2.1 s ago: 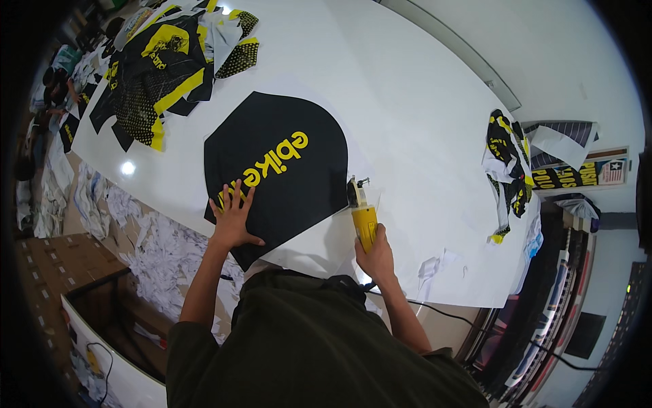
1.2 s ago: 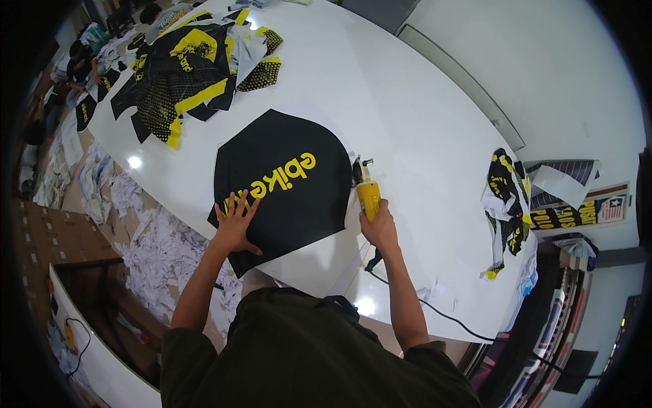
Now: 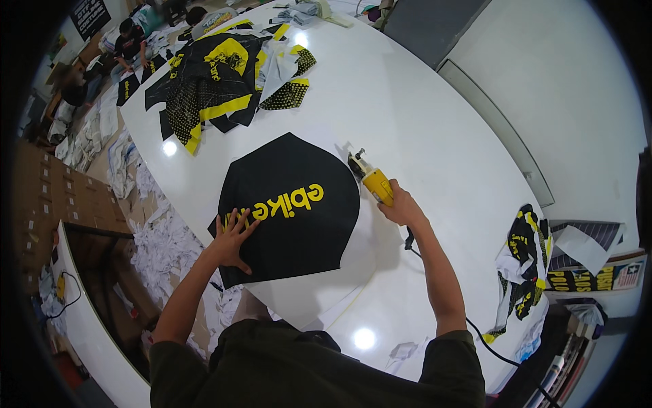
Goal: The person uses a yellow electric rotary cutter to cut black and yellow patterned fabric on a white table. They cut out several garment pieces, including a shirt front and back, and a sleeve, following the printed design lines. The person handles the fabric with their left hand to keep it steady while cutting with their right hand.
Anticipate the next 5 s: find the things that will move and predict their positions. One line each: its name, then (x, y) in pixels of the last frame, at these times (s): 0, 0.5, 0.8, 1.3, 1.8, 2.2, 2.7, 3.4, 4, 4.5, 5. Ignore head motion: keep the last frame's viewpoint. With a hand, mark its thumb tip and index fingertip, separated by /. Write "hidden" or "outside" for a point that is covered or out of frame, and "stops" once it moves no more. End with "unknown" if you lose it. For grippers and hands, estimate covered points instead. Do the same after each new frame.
yellow electric rotary cutter: (374, 181) (363, 162) (356, 152) (339, 142) (321, 134) (313, 131) (379, 212) (330, 372) (365, 334) (384, 330) (374, 329)
black sleeve piece with yellow 'ebike land' lettering: (287, 209) (287, 208) (288, 208) (287, 208) (286, 207) (285, 208) (246, 205) (312, 231) (308, 190) (305, 185) (279, 185)
right hand: (381, 205)/(390, 186) (376, 184)/(379, 162) (370, 173)/(371, 150) (355, 161)/(354, 142) (337, 155)/(336, 131) (320, 152)/(331, 132) (367, 231)/(389, 228) (312, 369)/(321, 375) (349, 339)/(357, 341) (373, 333)/(374, 331) (350, 331)/(368, 341)

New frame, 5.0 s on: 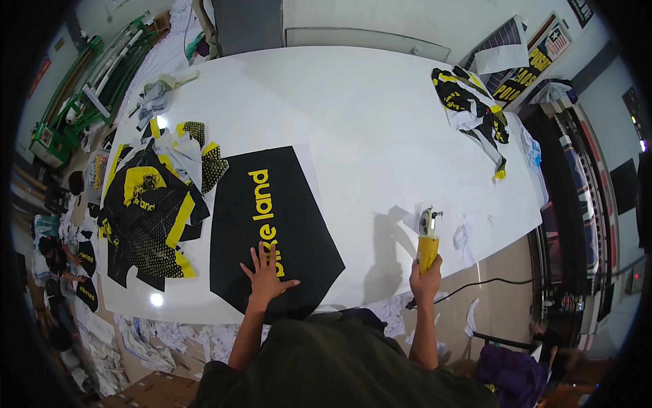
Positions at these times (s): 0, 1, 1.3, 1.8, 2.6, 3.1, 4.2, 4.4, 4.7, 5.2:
yellow electric rotary cutter: (428, 245) (365, 266) (351, 267) (339, 251) (322, 205) (313, 175) (403, 254) (435, 253) (465, 234) (475, 213)
black sleeve piece with yellow 'ebike land' lettering: (271, 230) (270, 238) (271, 242) hidden hidden (274, 236) (186, 204) (142, 187) stops
left hand: (300, 286)/(271, 248) (296, 297)/(271, 254) (296, 299)/(273, 254) unknown
right hand: (417, 262)/(433, 255) (372, 287)/(385, 268) (359, 287)/(371, 269) (348, 270)/(361, 254) (331, 223)/(344, 212) (321, 193)/(334, 181) (401, 264)/(407, 261) (426, 260)/(428, 260) (453, 240)/(454, 243) (464, 227)/(464, 240)

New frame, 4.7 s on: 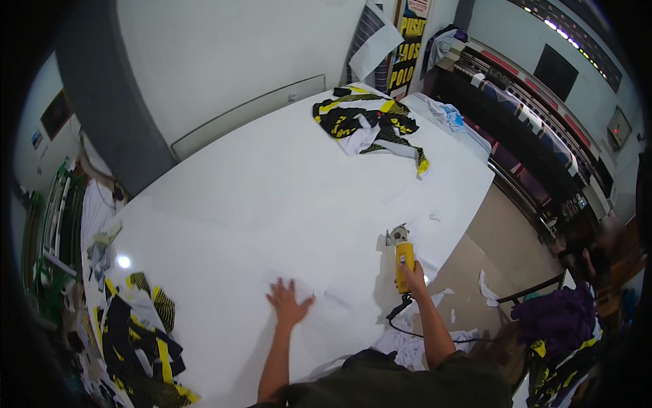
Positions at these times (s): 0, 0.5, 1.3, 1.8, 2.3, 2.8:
yellow electric rotary cutter: (403, 257) (408, 226) (403, 223) stops
black and yellow printed shirt panel with white margins: (357, 124) (357, 124) (324, 141) (264, 228) (269, 330) (275, 338)
left hand: (313, 299)/(291, 281) (286, 366)/(282, 363) (269, 329)/(260, 330) (216, 327)/(202, 328) (273, 350)/(258, 351) (208, 348)/(221, 350)
right hand: (400, 264)/(405, 264) (407, 243)/(416, 252) (293, 188)/(290, 183) (288, 236)/(281, 224) (287, 307)/(275, 302) (289, 274)/(299, 273)

